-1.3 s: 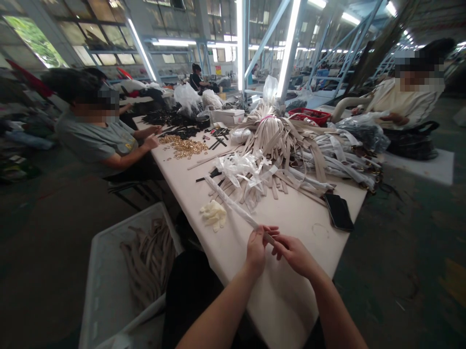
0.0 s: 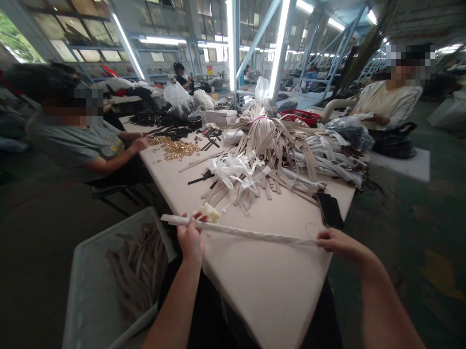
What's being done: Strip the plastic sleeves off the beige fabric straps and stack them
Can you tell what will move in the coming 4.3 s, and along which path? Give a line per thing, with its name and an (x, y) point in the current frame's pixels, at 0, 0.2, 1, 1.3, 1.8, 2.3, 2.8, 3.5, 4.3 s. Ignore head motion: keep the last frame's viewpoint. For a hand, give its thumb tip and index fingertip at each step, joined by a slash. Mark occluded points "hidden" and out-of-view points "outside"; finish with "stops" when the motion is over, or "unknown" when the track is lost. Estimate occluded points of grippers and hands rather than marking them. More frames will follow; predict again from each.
beige fabric strap: hidden hidden (264, 197) (275, 201) (272, 207) (273, 212) (293, 219) (299, 247) (306, 271)
clear plastic sleeve: hidden hidden (241, 195) (235, 189) (256, 204) (252, 215) (250, 215) (244, 220) (247, 217)
left hand: (193, 218)/(186, 214) (199, 222)/(170, 219) (244, 206)/(238, 197) (240, 204)/(232, 195) (244, 222)/(246, 222) (250, 236)/(247, 240) (252, 235)/(252, 243) (243, 229)/(244, 234) (249, 217)/(248, 223)
right hand: (318, 245)/(323, 250) (303, 215)/(304, 213) (270, 212)/(267, 209) (294, 236)/(282, 225) (252, 217)/(254, 224) (251, 225)/(254, 229) (249, 228)/(252, 235) (256, 238)/(254, 243) (251, 234)/(251, 235)

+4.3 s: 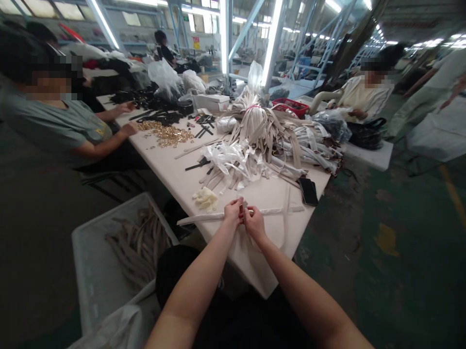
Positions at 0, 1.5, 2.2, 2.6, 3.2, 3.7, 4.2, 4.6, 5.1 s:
beige fabric strap: (285, 233) (287, 230) (287, 231) (288, 229) (288, 231) (283, 235) (265, 233) (264, 224) (264, 221)
clear plastic sleeve: (241, 197) (242, 192) (243, 193) (243, 193) (239, 190) (235, 188) (231, 183) (228, 181) (230, 187)
right hand: (245, 209)/(245, 210) (248, 204)/(246, 207) (249, 204)/(247, 206) (248, 204)/(247, 206) (244, 208)/(243, 213) (247, 213)/(244, 222) (245, 210)/(244, 219) (245, 204)/(244, 211) (248, 206)/(247, 213)

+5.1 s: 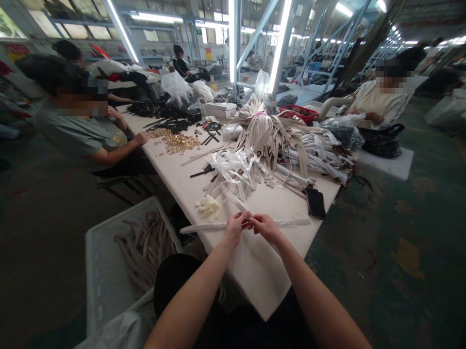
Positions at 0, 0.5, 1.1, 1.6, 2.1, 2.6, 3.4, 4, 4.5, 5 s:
beige fabric strap: (266, 236) (263, 228) (257, 218) (253, 214) (251, 212) (243, 205) (235, 201) stops
right hand: (249, 218)/(249, 226) (251, 222)/(249, 228) (256, 220)/(256, 229) (255, 218)/(256, 226) (260, 218)/(260, 224) (259, 213)/(260, 220) (266, 216)/(265, 222) stops

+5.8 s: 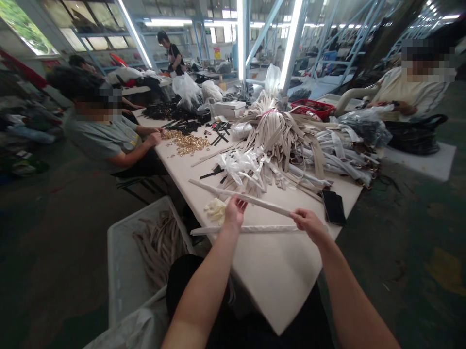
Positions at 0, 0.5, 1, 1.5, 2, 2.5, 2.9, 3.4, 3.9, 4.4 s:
beige fabric strap: (249, 200) (253, 220) (252, 222) (252, 217) (260, 226) (265, 223) stops
clear plastic sleeve: hidden hidden hidden hidden hidden hidden (262, 181) (264, 182) (264, 191) (259, 208)
left hand: (237, 195)/(238, 195) (191, 216)/(189, 215) (218, 225)/(213, 216) (246, 232)/(248, 219) (232, 232)/(240, 224) (222, 228)/(229, 216) (263, 232)/(265, 223) (259, 226)/(261, 220) (273, 205)/(272, 207) (256, 207)/(256, 203)
right hand: (291, 215)/(294, 221) (319, 218)/(319, 224) (294, 198)/(298, 198) (274, 214)/(273, 211) (317, 229)/(317, 228) (309, 215)/(309, 211) (263, 184)/(264, 186) (270, 185)/(269, 186) (275, 212)/(274, 217) (276, 225)/(273, 232)

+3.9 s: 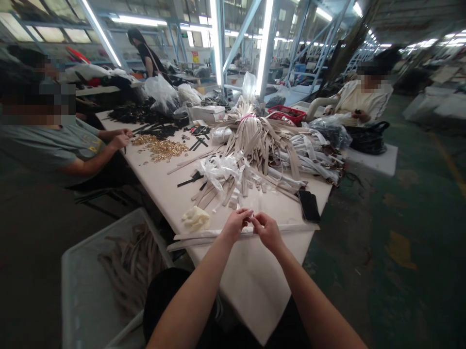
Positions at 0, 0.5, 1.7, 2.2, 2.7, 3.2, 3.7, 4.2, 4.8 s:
clear plastic sleeve: (242, 199) (237, 216) (230, 238) (216, 229) (214, 212) (213, 206) (204, 203) (203, 203) (208, 203)
beige fabric strap: hidden hidden hidden hidden hidden hidden (240, 191) (239, 195) (246, 206)
left hand: (252, 212)/(251, 214) (234, 215)/(235, 212) (231, 223)/(233, 226) (183, 193)/(189, 197) (176, 183)/(171, 187) (238, 229)/(242, 234) (225, 216)/(226, 219) (222, 214)/(224, 218) (228, 216)/(230, 222)
right hand: (253, 219)/(253, 224) (255, 233)/(253, 240) (229, 224)/(229, 235) (226, 243)/(228, 248) (257, 229)/(257, 236) (242, 222)/(242, 231) (238, 208)/(233, 207) (240, 212)/(236, 211) (234, 222)/(238, 224)

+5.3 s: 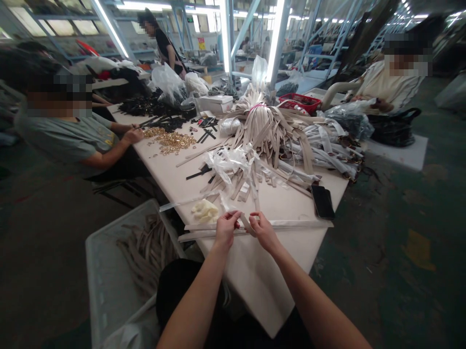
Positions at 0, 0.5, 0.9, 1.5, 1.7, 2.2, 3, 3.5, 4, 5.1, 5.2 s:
clear plastic sleeve: (217, 196) (217, 196) (217, 198) (214, 200) (215, 202) (227, 200) hidden hidden hidden hidden hidden
beige fabric strap: (257, 203) (268, 210) (275, 216) (282, 219) (285, 228) (277, 224) (247, 211) (240, 209) (253, 209) (254, 222) (254, 222)
left hand: (241, 213)/(239, 212) (243, 212)/(242, 212) (249, 215)/(249, 216) (252, 216)/(250, 219) (255, 216)/(252, 219) (264, 216)/(262, 220) (259, 212)/(257, 216) (263, 217)/(262, 220) (197, 197)/(199, 196) (240, 236)/(246, 227) (239, 237)/(245, 226)
right hand: (250, 219)/(250, 219) (256, 225)/(260, 236) (260, 226)/(262, 237) (263, 225)/(267, 236) (267, 224)/(271, 234) (270, 223)/(272, 233) (273, 223)/(275, 231) (270, 223)/(268, 223) (309, 222)/(309, 227) (244, 198)/(248, 198) (245, 198)/(248, 197)

